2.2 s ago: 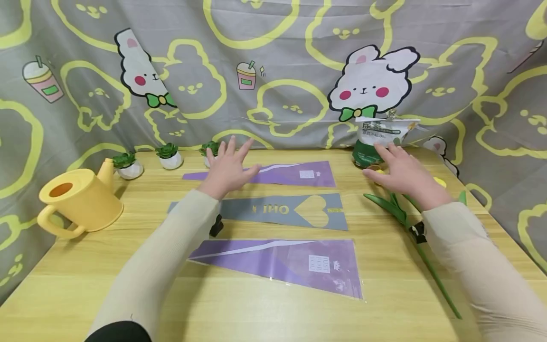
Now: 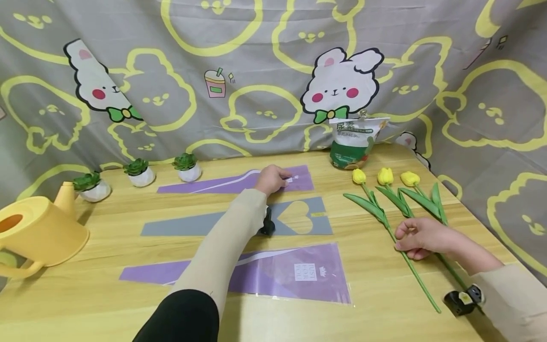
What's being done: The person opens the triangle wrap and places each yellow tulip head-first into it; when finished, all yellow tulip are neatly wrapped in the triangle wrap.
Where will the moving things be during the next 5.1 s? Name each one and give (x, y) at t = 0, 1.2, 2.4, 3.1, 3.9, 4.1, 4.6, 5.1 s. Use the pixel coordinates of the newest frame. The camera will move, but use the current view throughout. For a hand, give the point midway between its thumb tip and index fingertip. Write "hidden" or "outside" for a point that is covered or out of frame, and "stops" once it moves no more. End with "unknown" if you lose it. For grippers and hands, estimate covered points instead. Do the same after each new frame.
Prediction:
yellow tulip: (389, 228) (388, 227) (382, 220) (381, 211) (381, 211) (382, 211) (385, 194) (382, 177)
right hand: (398, 246) (399, 246) (394, 238) (387, 227) (387, 227) (386, 227) (385, 211) (379, 192)

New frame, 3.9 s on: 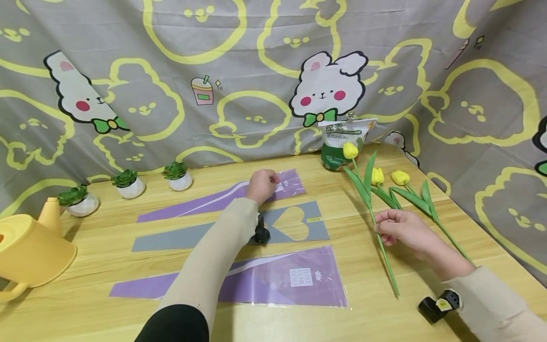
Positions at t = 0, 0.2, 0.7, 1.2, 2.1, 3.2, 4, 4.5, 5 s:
yellow tulip: (372, 211) (373, 211) (375, 194) (371, 177) (377, 161) (350, 164) (323, 174) (313, 180) (309, 185)
right hand: (378, 227) (378, 227) (376, 211) (369, 192) (364, 174) (338, 171) (312, 179) (310, 185) (325, 169)

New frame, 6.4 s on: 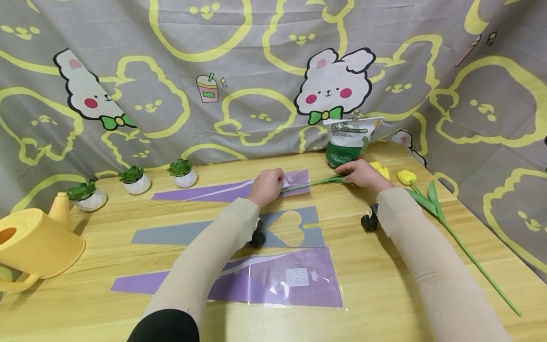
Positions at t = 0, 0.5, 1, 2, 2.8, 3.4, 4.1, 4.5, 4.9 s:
yellow tulip: (314, 183) (313, 182) (312, 180) (292, 184) (288, 191) (287, 190) stops
right hand: (341, 175) (340, 176) (338, 171) (311, 175) (315, 168) (346, 168) (341, 174) (343, 170) (335, 171)

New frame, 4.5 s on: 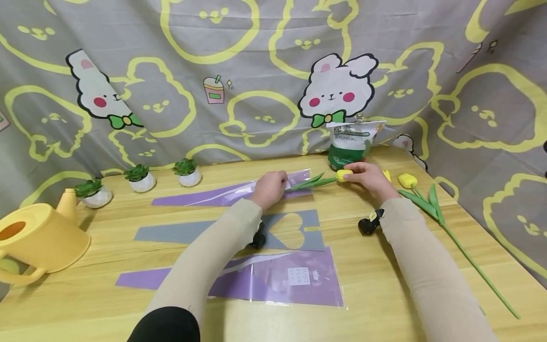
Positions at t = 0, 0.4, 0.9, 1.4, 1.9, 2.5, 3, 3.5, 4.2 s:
yellow tulip: (291, 189) (287, 190) (286, 188) (286, 187) (287, 187) (290, 186) (290, 186) (258, 185) (258, 185)
left hand: (287, 182) (287, 182) (286, 180) (286, 179) (287, 179) (289, 180) (287, 179) (285, 180) (274, 176)
right hand: (345, 172) (337, 173) (327, 175) (319, 176) (311, 177) (300, 179) (295, 180) (302, 177) (347, 167)

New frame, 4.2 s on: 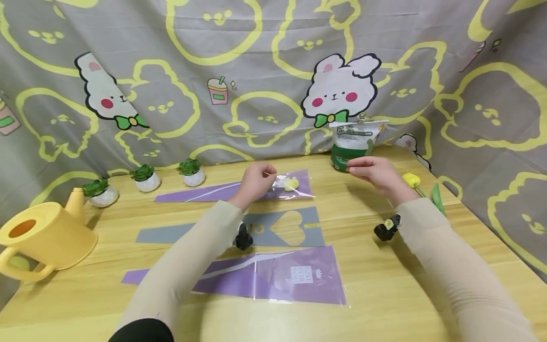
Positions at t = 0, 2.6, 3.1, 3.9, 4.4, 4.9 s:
gray triangle wrap with heart window: (248, 228) (235, 231) stops
yellow tulip: hidden hidden (408, 197) (396, 185) (392, 182) (388, 180)
left hand: (276, 176) (289, 226) (288, 225) (285, 224) (289, 228) (289, 227)

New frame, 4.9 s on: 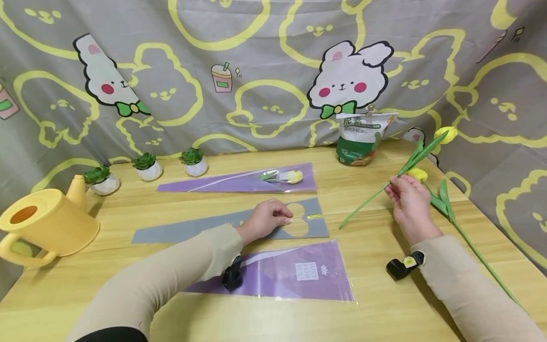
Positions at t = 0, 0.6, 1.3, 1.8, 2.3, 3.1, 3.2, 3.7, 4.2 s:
yellow tulip: (397, 176) (391, 174) (385, 176) (371, 182) (356, 191) (331, 202) (327, 205) stops
left hand: (293, 221) (291, 220) (290, 217) (289, 211) (291, 207) stops
right hand: (396, 178) (391, 174) (385, 176) (368, 186) (353, 194) (335, 208) (337, 208) (357, 192) (364, 186)

